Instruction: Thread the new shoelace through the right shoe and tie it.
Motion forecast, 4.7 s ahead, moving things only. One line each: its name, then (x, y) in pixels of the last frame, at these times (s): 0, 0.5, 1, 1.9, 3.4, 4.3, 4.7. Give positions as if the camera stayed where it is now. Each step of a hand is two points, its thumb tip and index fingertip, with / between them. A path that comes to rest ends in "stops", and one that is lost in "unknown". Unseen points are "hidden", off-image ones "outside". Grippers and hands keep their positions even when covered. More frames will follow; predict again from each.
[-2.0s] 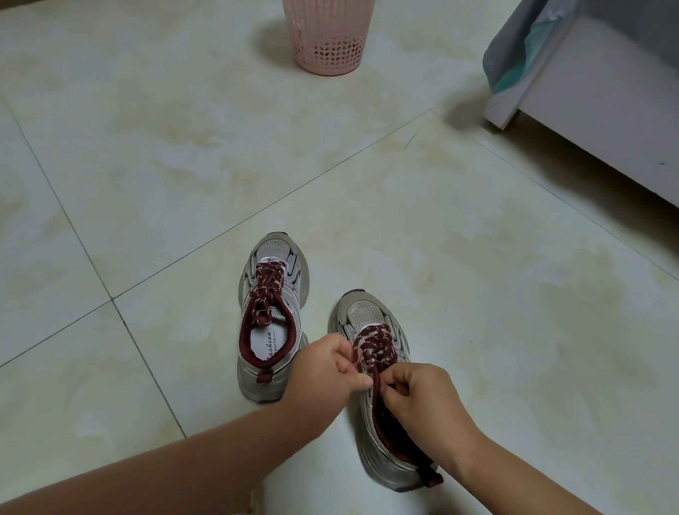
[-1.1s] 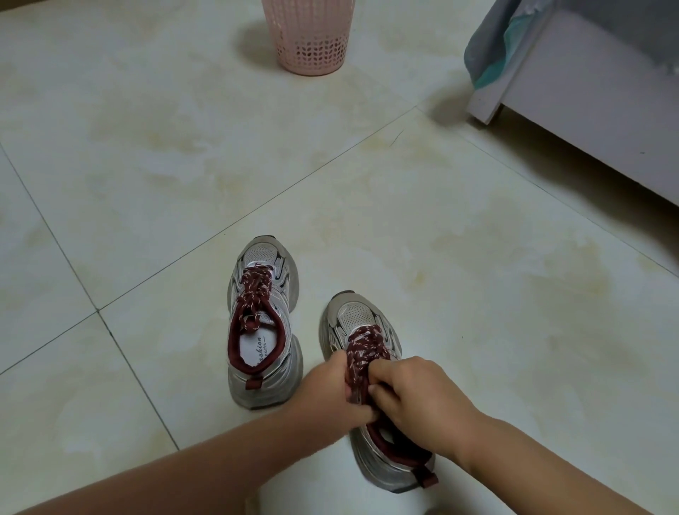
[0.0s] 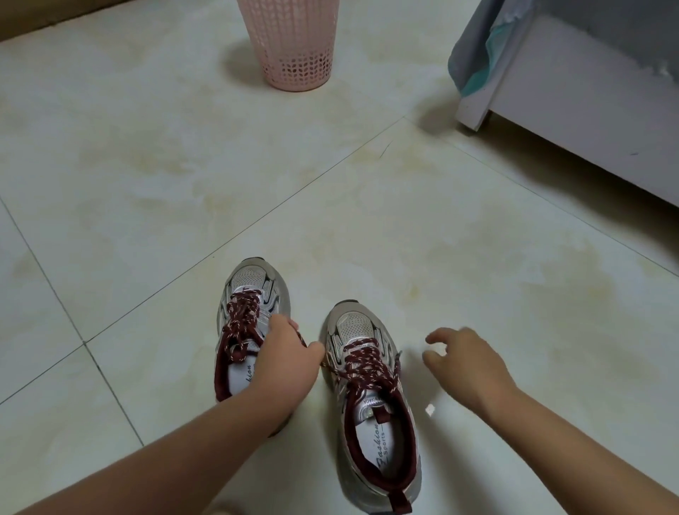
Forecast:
silver sneaker with maroon trim: (370, 404) (370, 398) (370, 400) (370, 406) (369, 413) (370, 411) (371, 418)
maroon speckled shoelace: (365, 370) (360, 371) (364, 374) (369, 388) (367, 393) (367, 386) (373, 397)
left hand: (313, 339)/(302, 325) (361, 339)/(356, 334) (337, 349)/(345, 359) (352, 349)/(352, 350) (334, 391)/(338, 399) (356, 362)/(348, 365) (367, 372)/(360, 366)
right hand: (429, 343)/(421, 335) (371, 338)/(362, 341) (384, 350)/(380, 356) (381, 352)/(375, 361) (405, 386)/(406, 390) (379, 364)/(386, 362) (384, 375)/(389, 385)

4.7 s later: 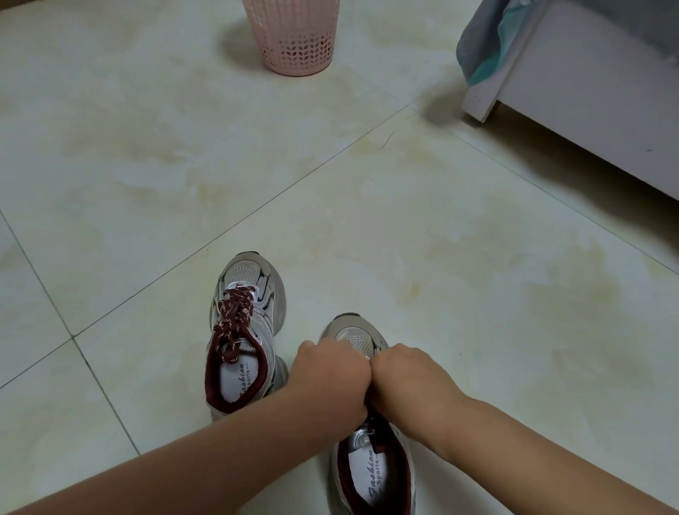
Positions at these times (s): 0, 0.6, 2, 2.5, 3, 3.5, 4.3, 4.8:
silver sneaker with maroon trim: (366, 423) (362, 414) (364, 410) (365, 412) (360, 409) stops
maroon speckled shoelace: (369, 401) (362, 395) (363, 387) (364, 381) (364, 383) (369, 385) (366, 384) (370, 371)
left hand: (364, 375)/(356, 369) (328, 396)/(339, 405) (349, 371)/(340, 385) (366, 388)/(361, 388) (360, 387)/(336, 403) (355, 380)/(339, 396) (356, 367)/(341, 377) (378, 368)/(350, 386)
right hand: (381, 378)/(386, 390) (392, 395)/(398, 405) (390, 363)/(394, 382) (369, 380)/(374, 382) (380, 375)/(388, 390) (387, 374)/(392, 388) (381, 372)/(394, 386) (365, 372)/(386, 389)

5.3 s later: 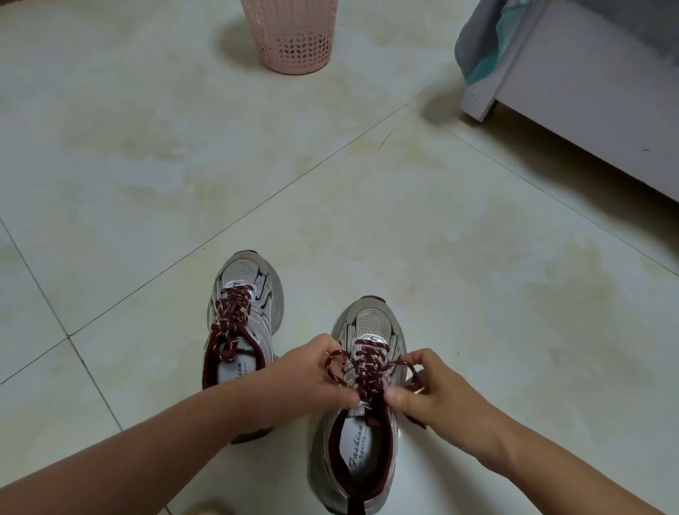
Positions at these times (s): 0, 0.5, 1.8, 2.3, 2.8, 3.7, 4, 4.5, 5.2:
maroon speckled shoelace: (370, 370) (371, 372) (378, 365) (380, 329) (371, 353) (365, 359) (363, 369) (360, 365) (365, 361)
left hand: (358, 395)/(352, 369) (332, 387)/(314, 412) (396, 282)/(395, 328) (385, 261)/(388, 269) (388, 319)/(383, 337) (365, 332)/(360, 358) (371, 352)/(374, 388) (313, 350)/(293, 333) (359, 358)/(356, 359)
right hand: (379, 391)/(390, 370) (421, 373)/(431, 397) (408, 417)/(394, 388) (358, 343)/(353, 363) (359, 350)/(359, 359) (398, 382)/(386, 369) (359, 370)/(362, 364) (453, 361)/(448, 365) (380, 350)/(370, 369)

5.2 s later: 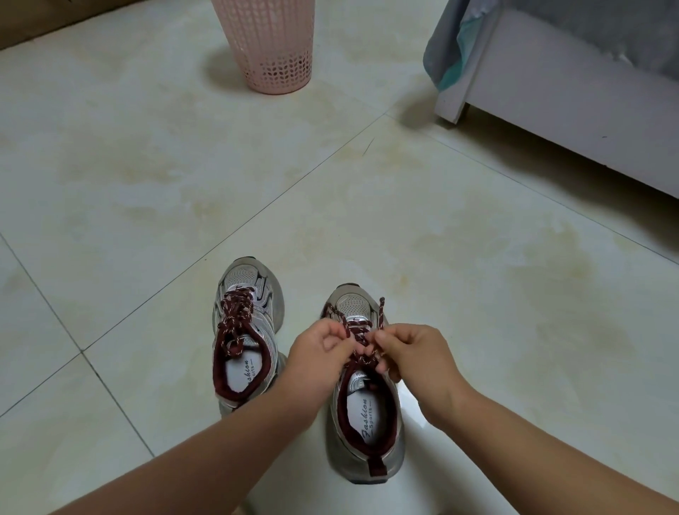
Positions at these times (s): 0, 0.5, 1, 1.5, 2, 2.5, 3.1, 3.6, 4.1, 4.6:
left hand: (356, 341)/(353, 341) (359, 337)/(361, 342) (357, 342)/(365, 350) (359, 353)/(364, 362) (340, 347)/(343, 350) (327, 337)/(328, 347) (351, 342)/(364, 330) (371, 331)/(361, 347) (367, 314)/(365, 313) (366, 342)/(362, 337)
right hand: (375, 333)/(366, 350) (358, 346)/(375, 362) (377, 353)/(361, 360) (374, 354)/(382, 366) (379, 357)/(382, 362) (394, 365)/(405, 384) (392, 339)/(381, 327) (358, 362)/(358, 357) (358, 347)/(355, 354) (356, 339)/(367, 324)

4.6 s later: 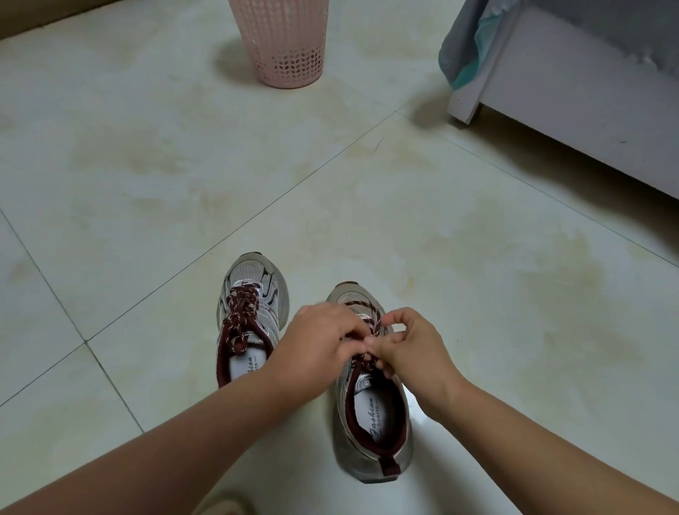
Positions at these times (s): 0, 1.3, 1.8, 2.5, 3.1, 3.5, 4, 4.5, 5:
left hand: (373, 344)/(369, 338) (370, 338)/(370, 332) (366, 350)/(367, 351) (362, 342)/(359, 349) (366, 353)/(371, 348) (369, 356)/(381, 357) (364, 357)/(372, 347) (356, 353)/(358, 353) (350, 340)/(351, 342)
right hand: (362, 341)/(375, 326) (371, 349)/(375, 360) (368, 355)/(359, 348) (379, 356)/(379, 363) (373, 353)/(378, 366) (375, 351)/(387, 359) (377, 356)/(386, 365) (376, 377)/(392, 387) (387, 367)/(399, 379)

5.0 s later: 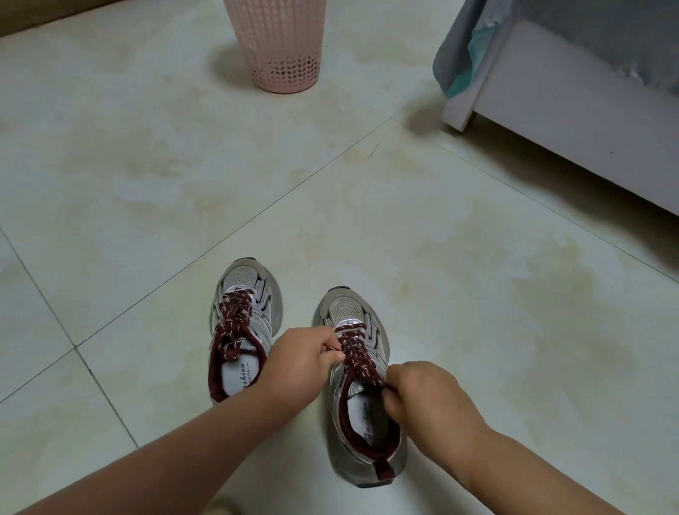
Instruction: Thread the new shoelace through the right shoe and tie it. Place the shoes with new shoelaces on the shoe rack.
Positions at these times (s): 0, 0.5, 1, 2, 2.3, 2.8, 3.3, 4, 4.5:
silver sneaker with maroon trim: (360, 385) (356, 377) (345, 334) (363, 305) (394, 261) hidden hidden hidden hidden
silver sneaker with maroon trim: (244, 342) (245, 345) (273, 353) (305, 356) (320, 333) hidden hidden hidden hidden
maroon speckled shoelace: (359, 355) (359, 354) (348, 309) (361, 292) (388, 242) hidden hidden hidden hidden
left hand: (343, 347)/(344, 349) (255, 398)/(261, 361) (291, 410)/(292, 383) (268, 335)/(273, 332) (215, 325)/(218, 326) unknown
right hand: (379, 374)/(391, 387) (371, 511)/(369, 463) (340, 431)/(348, 399) (345, 342)/(351, 338) (380, 314)/(391, 309) unknown

